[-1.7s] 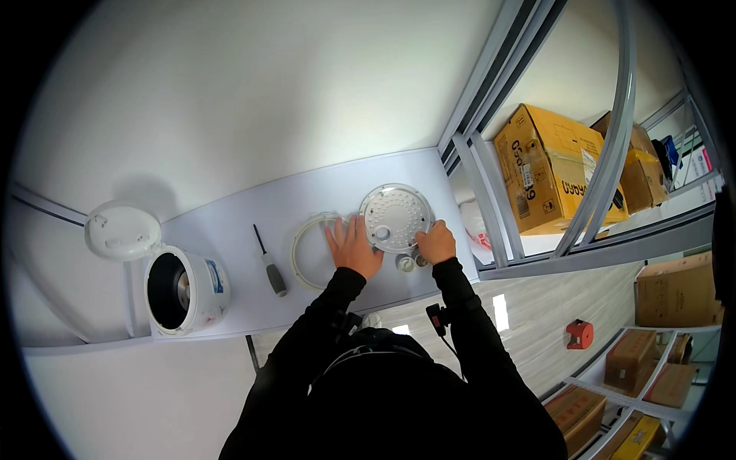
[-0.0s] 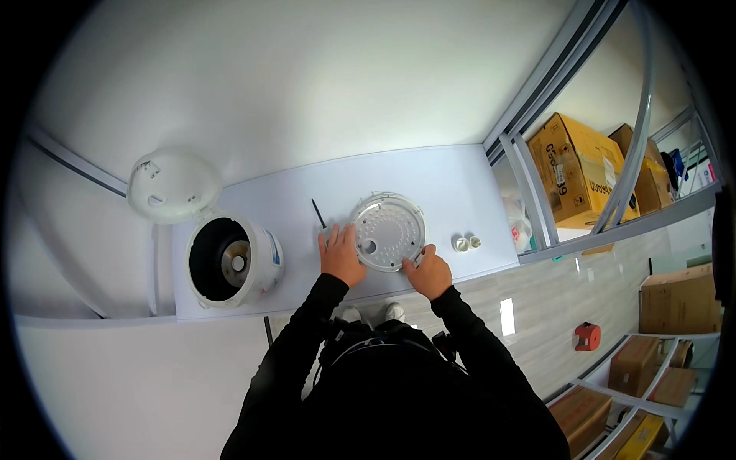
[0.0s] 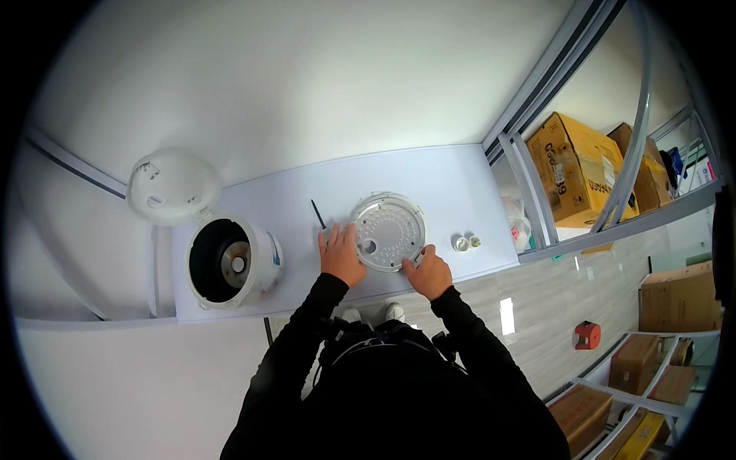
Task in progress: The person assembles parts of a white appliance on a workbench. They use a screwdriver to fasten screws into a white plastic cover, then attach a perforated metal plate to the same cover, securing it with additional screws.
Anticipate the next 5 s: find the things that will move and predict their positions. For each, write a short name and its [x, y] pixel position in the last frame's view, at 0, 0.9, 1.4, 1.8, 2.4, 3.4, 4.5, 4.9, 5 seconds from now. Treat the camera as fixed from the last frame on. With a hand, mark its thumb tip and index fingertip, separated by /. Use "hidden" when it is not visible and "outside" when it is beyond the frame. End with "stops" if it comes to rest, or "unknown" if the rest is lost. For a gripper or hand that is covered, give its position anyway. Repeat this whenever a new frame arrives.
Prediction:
round perforated metal plate: [388, 232] [388, 230] [389, 229] [389, 229] [403, 224] [408, 218] stops
white plastic ring cover: [386, 232] [389, 230] [388, 230] [388, 229] [402, 225] [405, 220] stops
gray-handled screwdriver: [323, 227] [323, 227] [323, 227] [323, 227] [323, 227] [327, 235] [426, 223] [468, 226] [480, 228]
left hand: [359, 258]/[350, 226] [360, 252]/[355, 219] [367, 256]/[354, 220] [374, 259]/[353, 222] [382, 269]/[367, 232] [348, 255]/[324, 235] [429, 254]/[413, 215] [427, 253]/[425, 237] [416, 252]/[415, 239]
right hand: [404, 262]/[424, 253] [406, 260]/[425, 256] [407, 257]/[429, 240] [408, 259]/[430, 230] [429, 247]/[443, 220] [438, 239]/[443, 213] [416, 280]/[421, 220] [461, 251]/[469, 228] [472, 251]/[480, 232]

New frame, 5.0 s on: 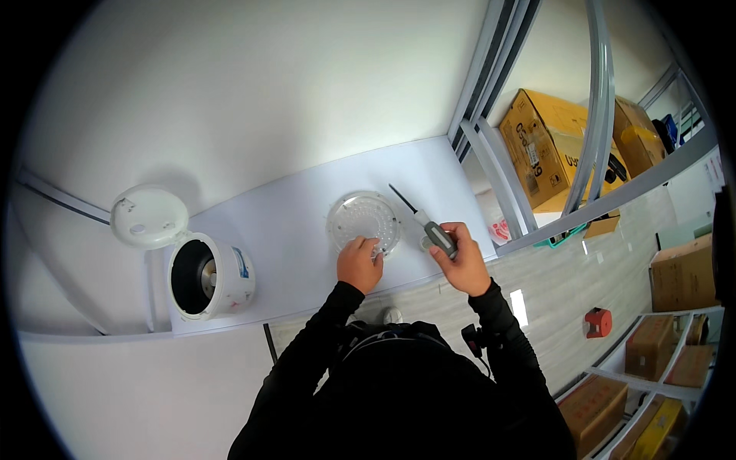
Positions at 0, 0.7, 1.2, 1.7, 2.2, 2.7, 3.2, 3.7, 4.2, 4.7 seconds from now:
gray-handled screwdriver: [428, 224] [430, 243] [430, 244] [429, 241] [415, 244] [405, 244] [402, 242] [393, 237] [389, 233] [392, 229]
left hand: [382, 255]/[379, 242] [385, 249]/[381, 247] [373, 227]/[378, 230] [376, 233]/[383, 235] [387, 259]/[384, 248] stops
right hand: [433, 249]/[440, 228] [435, 249]/[441, 234] [439, 256]/[444, 235] [446, 250]/[453, 230] [422, 250]/[432, 232] [408, 247]/[418, 232] [404, 244]/[415, 229] [389, 238]/[402, 220] [381, 229]/[392, 204] [384, 231]/[399, 215]

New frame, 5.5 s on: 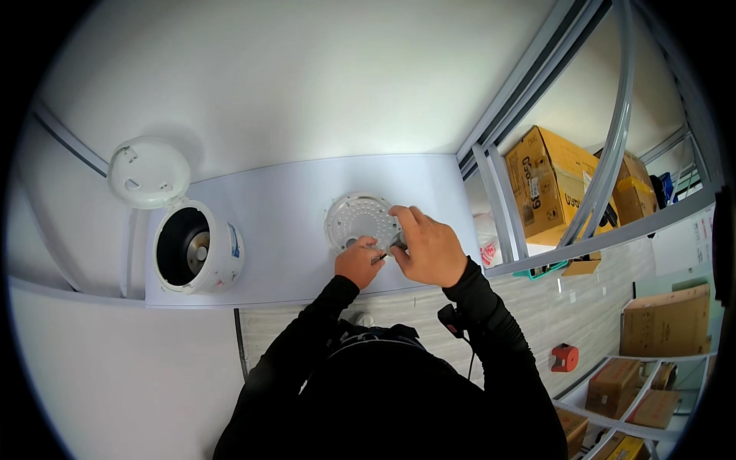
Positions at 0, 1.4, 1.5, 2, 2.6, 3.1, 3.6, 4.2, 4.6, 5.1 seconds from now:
gray-handled screwdriver: [398, 242] [415, 233] [418, 236] [410, 240] [425, 248] [423, 236] [415, 231] [398, 242] [402, 247] [406, 250]
left hand: [381, 261]/[381, 256] [368, 265]/[372, 260] [357, 267]/[362, 264] [365, 257]/[366, 253] [375, 251]/[374, 249] [368, 241]/[371, 236] [358, 242]/[362, 236] [349, 245]/[355, 238] [356, 259]/[364, 251] [373, 269]/[381, 248]
right hand: [384, 248]/[397, 219] [415, 229]/[429, 218] [418, 230]/[431, 220] [416, 235]/[431, 226] [428, 244]/[442, 235] [429, 231]/[444, 224] [427, 227]/[438, 216] [413, 246]/[430, 223] [409, 240]/[429, 225] [408, 246]/[425, 230]

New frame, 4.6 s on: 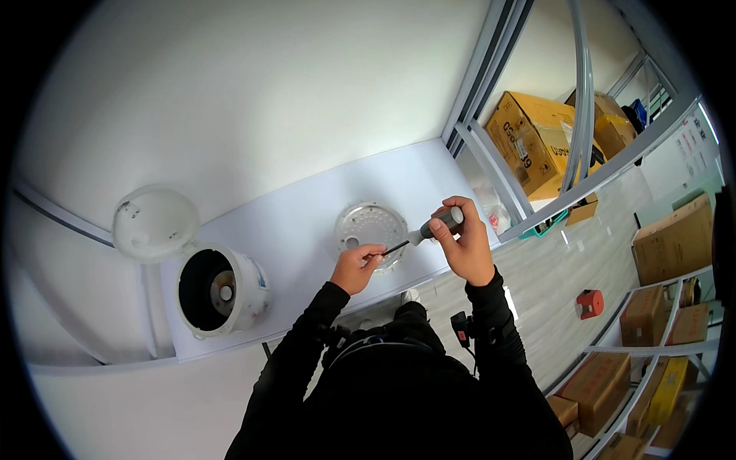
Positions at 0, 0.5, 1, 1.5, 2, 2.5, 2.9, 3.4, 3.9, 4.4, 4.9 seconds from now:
gray-handled screwdriver: [424, 232] [428, 234] [421, 235] [419, 235] [418, 236] [409, 238] [410, 234] stops
left hand: [378, 258]/[383, 249] [396, 264]/[398, 242] [398, 263]/[397, 252] stops
right hand: [430, 223]/[443, 205] [429, 230]/[440, 211] [420, 233]/[429, 214] [417, 234]/[426, 214] [403, 238]/[425, 222] [400, 242]/[409, 216] [401, 232]/[419, 208] [406, 239]/[424, 215] [407, 238]/[416, 214] [412, 239]/[418, 218] [413, 243]/[418, 220]

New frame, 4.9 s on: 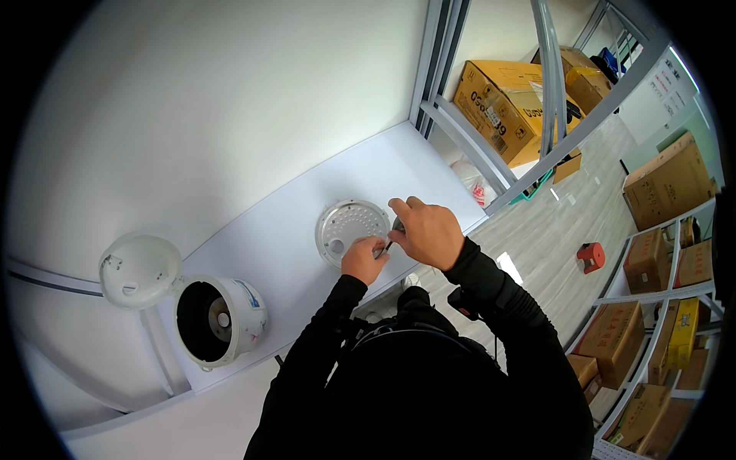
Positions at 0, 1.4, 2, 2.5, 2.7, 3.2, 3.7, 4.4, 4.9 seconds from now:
gray-handled screwdriver: [397, 228] [398, 222] [388, 217] [397, 227] [402, 232] [404, 238] [409, 239] [403, 235] [404, 229]
left hand: [386, 256]/[383, 244] [368, 250]/[367, 245] [348, 230]/[350, 224] [353, 241]/[357, 234] [357, 244]/[361, 238] [361, 246]/[365, 240] [364, 247]/[369, 241] [359, 249]/[363, 243] [364, 245]/[366, 233]
right hand: [396, 235]/[397, 211] [402, 222]/[407, 205] [399, 218]/[409, 203] [409, 224]/[419, 209] [416, 228]/[425, 214] [420, 240]/[428, 224] [424, 242]/[431, 226] [417, 235]/[426, 217] [415, 226]/[426, 209]

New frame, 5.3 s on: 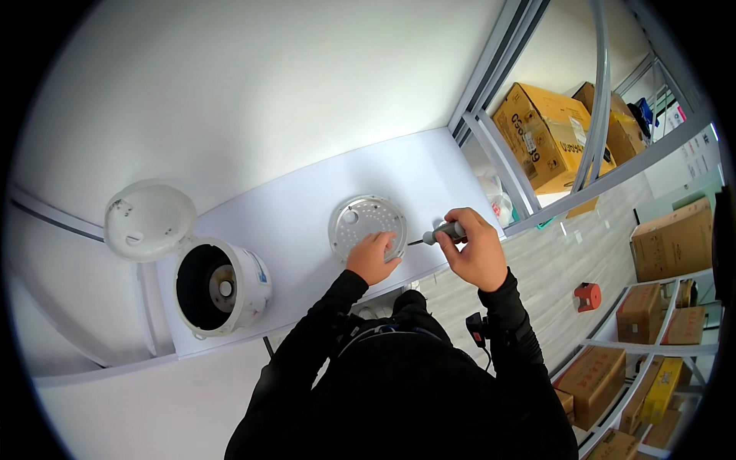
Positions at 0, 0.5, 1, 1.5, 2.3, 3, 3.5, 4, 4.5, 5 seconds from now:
gray-handled screwdriver: [436, 236] [423, 236] [421, 237] stops
right hand: [442, 236]/[449, 219] [429, 238]/[433, 223] [425, 239]/[428, 223] [415, 229]/[430, 217] [414, 239]/[421, 214] [415, 236]/[424, 212] [414, 239]/[426, 223] stops

